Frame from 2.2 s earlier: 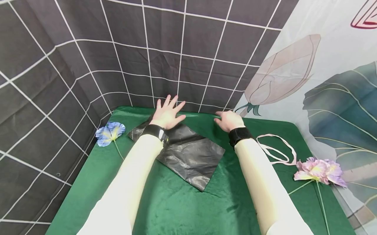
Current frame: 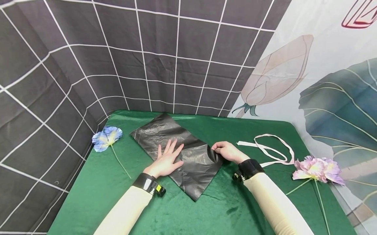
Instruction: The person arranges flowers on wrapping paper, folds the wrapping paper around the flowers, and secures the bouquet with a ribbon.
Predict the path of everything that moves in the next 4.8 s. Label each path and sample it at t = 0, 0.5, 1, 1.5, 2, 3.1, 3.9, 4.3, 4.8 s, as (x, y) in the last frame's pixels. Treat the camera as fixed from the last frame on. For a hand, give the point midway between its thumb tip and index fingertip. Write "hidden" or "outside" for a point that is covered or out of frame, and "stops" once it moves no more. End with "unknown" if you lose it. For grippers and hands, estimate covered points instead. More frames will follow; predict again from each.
black wrapping paper: (177, 154) (181, 156) (183, 157) (183, 157) (188, 155) (183, 151) (185, 156) (185, 160) (185, 165)
left hand: (185, 154) (185, 152) (196, 149) (213, 150) (206, 147) (172, 179) (171, 184) (176, 169) (169, 166)
right hand: (217, 152) (212, 154) (211, 159) (214, 158) (214, 156) (228, 153) (229, 145) (218, 157) (218, 153)

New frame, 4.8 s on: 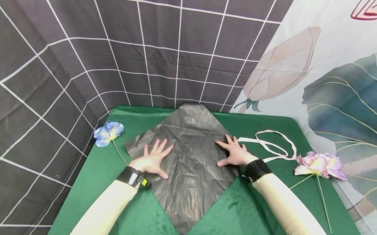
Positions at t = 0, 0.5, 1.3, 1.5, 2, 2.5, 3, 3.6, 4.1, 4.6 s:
black wrapping paper: (187, 161) (188, 160) (188, 160) (188, 160) (191, 156) (190, 153) stops
left hand: (171, 162) (171, 162) (172, 161) (173, 159) (175, 155) (175, 152) (174, 152) (180, 135) (182, 133) (175, 143)
right hand: (220, 149) (227, 132) (226, 130) (226, 127) (220, 131) (216, 142) (217, 144) unknown

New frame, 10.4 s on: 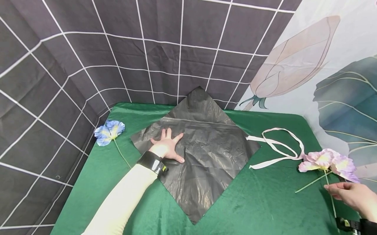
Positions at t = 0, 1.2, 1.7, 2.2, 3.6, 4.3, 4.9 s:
pink artificial flower: (324, 168) (258, 118) (223, 112) (215, 113) (211, 118) stops
right hand: (332, 190) (259, 134) (225, 124) (217, 126) (214, 130) (214, 130) (214, 134)

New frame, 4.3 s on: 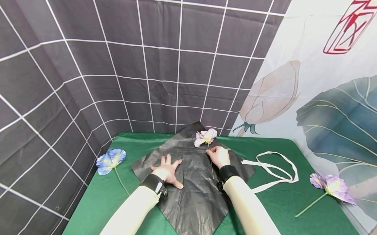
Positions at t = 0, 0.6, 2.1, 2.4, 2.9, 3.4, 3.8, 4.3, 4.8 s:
purple artificial flower: (329, 191) (329, 191) (329, 191) (329, 191) (329, 191) (329, 191) (329, 191) (328, 191) (335, 186)
right hand: (211, 153) (212, 156) (211, 153) (214, 152) (265, 155) (331, 200) (322, 204) (320, 204) (326, 197)

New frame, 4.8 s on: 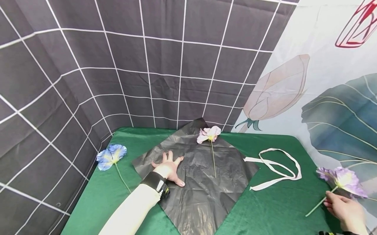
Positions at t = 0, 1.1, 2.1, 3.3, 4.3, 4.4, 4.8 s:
purple artificial flower: (339, 185) (246, 140) (196, 135) (197, 140) stops
right hand: (329, 195) (248, 156) (204, 149) (214, 146) (219, 168) (218, 168) (213, 166)

